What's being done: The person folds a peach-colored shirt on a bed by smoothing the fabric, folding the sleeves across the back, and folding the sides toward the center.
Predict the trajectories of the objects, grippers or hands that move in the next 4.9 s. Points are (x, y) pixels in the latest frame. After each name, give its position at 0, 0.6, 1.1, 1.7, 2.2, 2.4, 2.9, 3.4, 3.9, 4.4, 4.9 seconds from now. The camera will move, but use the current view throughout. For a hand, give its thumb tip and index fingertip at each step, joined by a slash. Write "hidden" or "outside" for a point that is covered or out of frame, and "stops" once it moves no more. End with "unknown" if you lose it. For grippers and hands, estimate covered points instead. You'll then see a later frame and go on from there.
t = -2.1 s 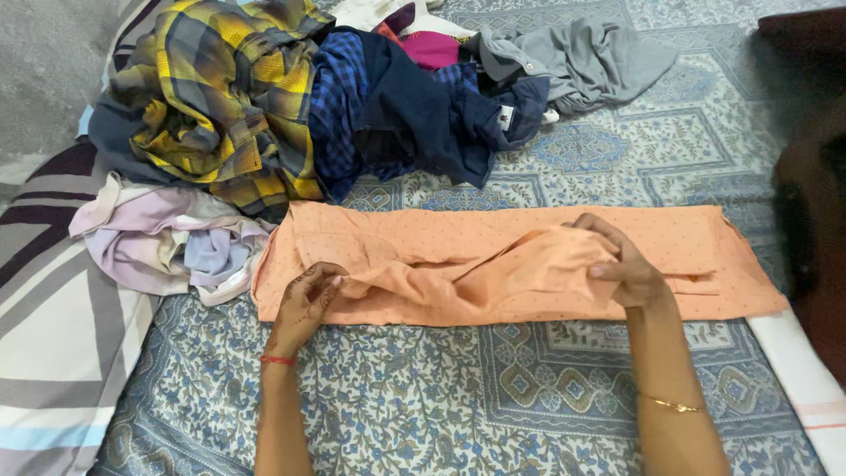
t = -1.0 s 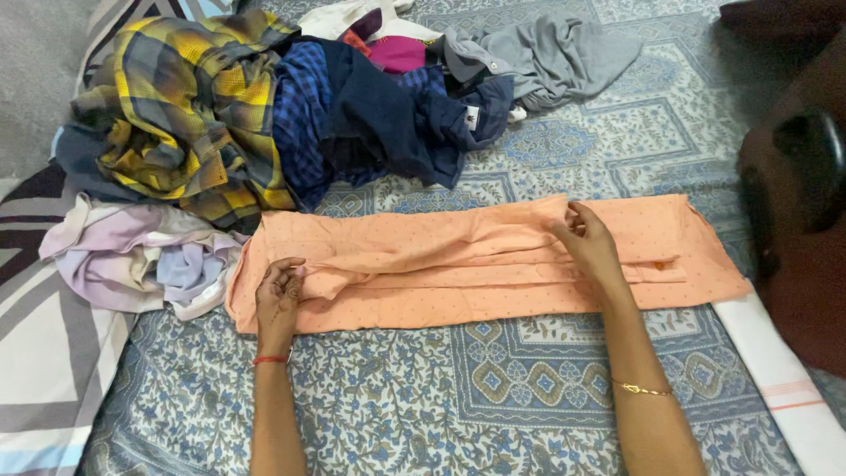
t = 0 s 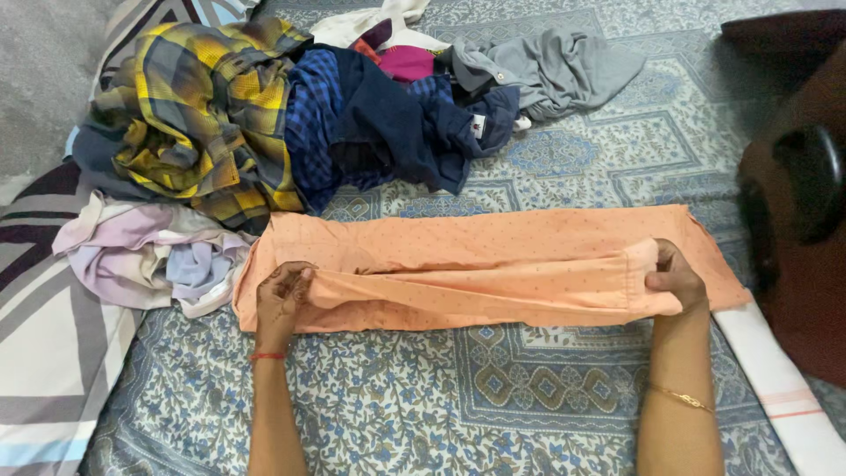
left hand: (310, 271)/(313, 272) (327, 231)/(325, 229) (319, 235)/(321, 233) (317, 223)/(315, 211) (314, 229)/(308, 220) (312, 234)/(311, 225) (295, 238)/(298, 258) (303, 242)/(296, 253) (288, 233)/(287, 238) (294, 243)/(272, 228) (294, 228)/(271, 207)
right hand: (649, 274)/(626, 249) (612, 259)/(624, 210) (615, 228)/(617, 221) (653, 213)/(651, 202) (636, 221)/(655, 196) (617, 213)/(625, 198) (411, 311)/(402, 318) (421, 287)/(415, 293) (408, 293)/(418, 295) (413, 323)/(412, 319) (426, 313)/(417, 299)

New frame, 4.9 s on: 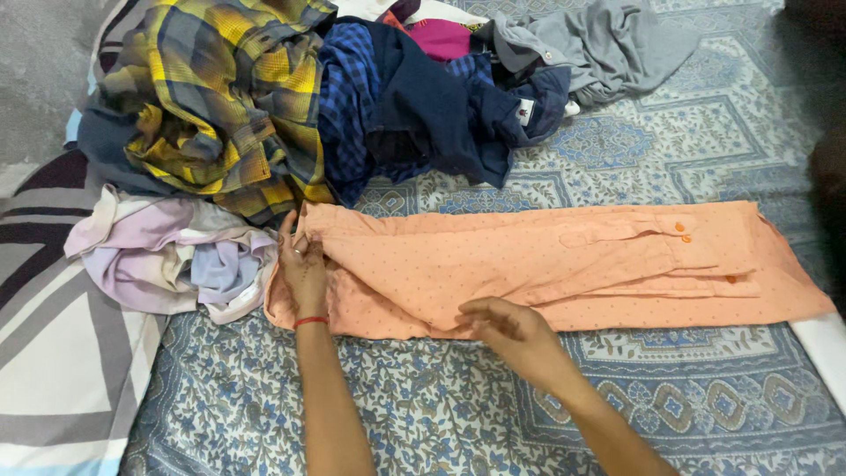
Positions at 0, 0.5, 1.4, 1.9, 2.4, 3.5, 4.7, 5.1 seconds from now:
peach dotted shirt: (531, 270) (538, 268) (528, 271) (520, 272) (519, 275) (514, 267) (505, 271) (508, 270)
left hand: (318, 234)/(292, 211) (321, 234)/(301, 210) (448, 249)/(435, 217) (475, 254)/(462, 220) (533, 281)/(528, 250) (632, 258)/(616, 225) (689, 274)/(655, 226) (688, 274)/(655, 227)
right hand: (473, 331)/(460, 314) (410, 311)/(400, 261) (479, 273)/(495, 231) (504, 279)/(530, 231) (543, 272)/(556, 232) (649, 240)/(669, 212) (715, 247)/(756, 248) (739, 238)/(728, 232)

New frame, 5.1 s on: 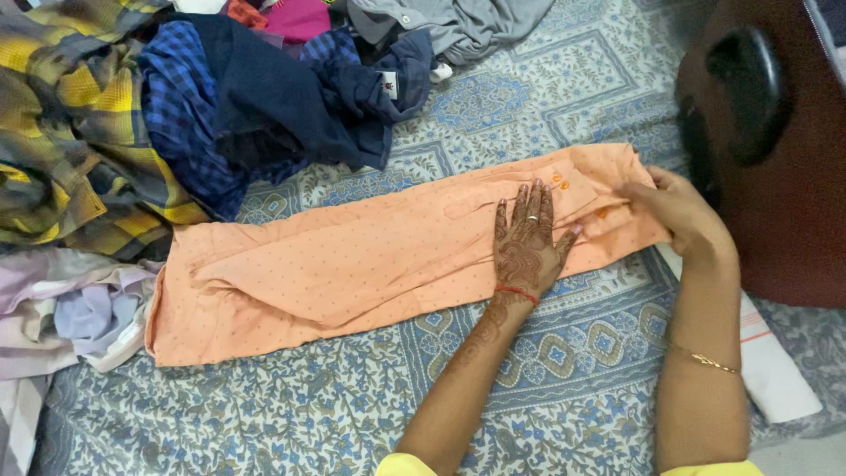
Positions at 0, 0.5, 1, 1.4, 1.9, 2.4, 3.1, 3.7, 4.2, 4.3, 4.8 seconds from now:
peach dotted shirt: (412, 255) (411, 254) (412, 256) (413, 255) (409, 256) (407, 256) (350, 276) (339, 278) (341, 274) stops
left hand: (579, 229)/(545, 186) (577, 227)/(550, 183) (577, 226)/(549, 185) (578, 227)/(552, 184) (576, 225)/(546, 183) (478, 181)/(498, 164) (369, 223)/(421, 208) (376, 223)/(369, 184) (424, 241)/(411, 211) (428, 242)/(410, 211) (436, 244)/(409, 211)
right hand: (623, 184)/(617, 178) (624, 180)/(603, 165) (606, 191)/(597, 181) (636, 161)/(611, 148) (602, 173)/(582, 159) (561, 203)/(557, 179) (436, 253)/(438, 212) (430, 256)/(436, 215) (436, 250)/(435, 210) (444, 233)/(445, 194) (452, 220)/(470, 190)

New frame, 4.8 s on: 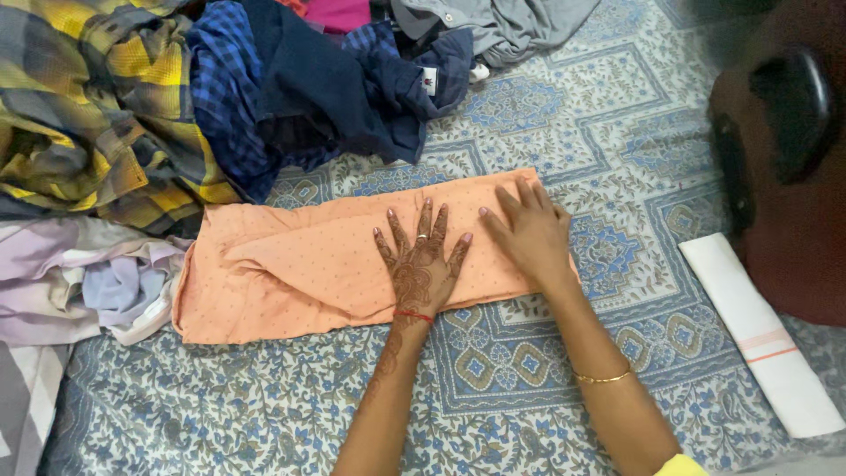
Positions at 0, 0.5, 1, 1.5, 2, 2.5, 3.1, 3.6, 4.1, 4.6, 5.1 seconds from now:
peach dotted shirt: (373, 260) (373, 261) (373, 260) (374, 261) (373, 263) (374, 262) (369, 258) (372, 257) (372, 260) (376, 261) (422, 249)
left hand: (468, 239)/(442, 205) (458, 236)/(440, 209) (482, 267)/(440, 208) (484, 294)/(444, 209) (485, 297)/(445, 210) (486, 296)/(446, 210) (454, 221)/(429, 195) (458, 223)/(425, 194) (458, 226)/(424, 195) (446, 237)/(428, 205) (474, 249)/(464, 214)
right hand: (484, 217)/(502, 189) (532, 192)/(538, 171) (516, 201)/(530, 179) (558, 258)/(555, 198) (550, 215)/(567, 176) (532, 204)/(527, 176) (522, 200)/(527, 165) (515, 198)/(521, 172) (513, 201)/(514, 178) (539, 215)/(533, 187) (590, 211)/(582, 170)

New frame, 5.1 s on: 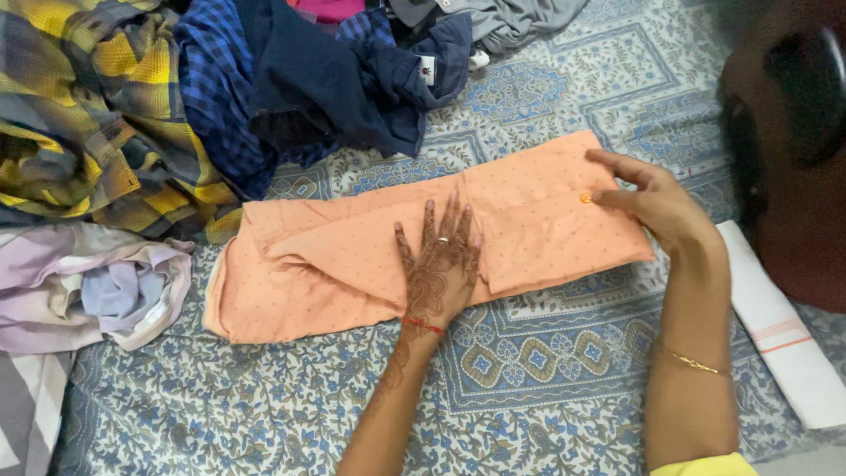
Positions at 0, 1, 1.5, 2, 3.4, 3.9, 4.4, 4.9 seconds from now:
peach dotted shirt: (423, 245) (386, 251) (386, 254) (381, 253) (322, 263) (318, 264) (329, 262) (331, 258)
left hand: (476, 243)/(465, 208) (333, 212)/(420, 198) (362, 205)/(413, 201) (326, 202)/(399, 197) (242, 251)/(246, 226) (318, 221)/(280, 194) (331, 228)/(293, 205) (330, 225)/(293, 206)
right hand: (596, 203)/(587, 160) (425, 260)/(421, 201) (469, 221)/(471, 189) (455, 248)/(445, 205) (350, 322)/(329, 267) (344, 329)/(326, 273) (401, 235)/(411, 204) (381, 253)/(389, 220)

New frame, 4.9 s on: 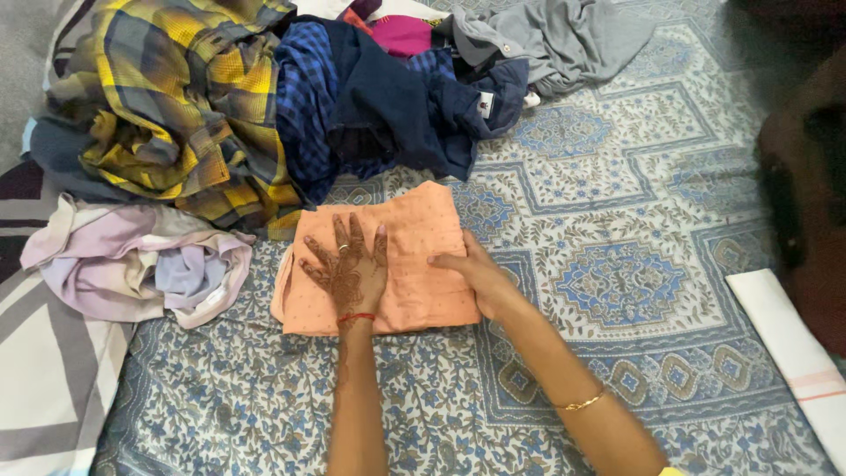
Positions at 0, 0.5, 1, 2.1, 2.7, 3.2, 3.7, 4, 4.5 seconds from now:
peach dotted shirt: (383, 262) (462, 219) (518, 184) (530, 290) stops
left hand: (386, 232)/(353, 213) (314, 213)/(381, 200) (407, 164)/(461, 143) (448, 242)/(418, 228) (447, 223)/(448, 216) (447, 220)/(436, 210) (470, 265)/(429, 227) (471, 284)/(427, 229) (481, 308)/(432, 254)
right hand: (433, 261)/(439, 234) (492, 197)/(472, 154) (602, 236)/(532, 225) (594, 235)/(594, 227) (568, 212)/(571, 204) (569, 208)/(571, 200) (583, 247)/(583, 234) (588, 279)/(577, 248) (589, 298)/(585, 265)

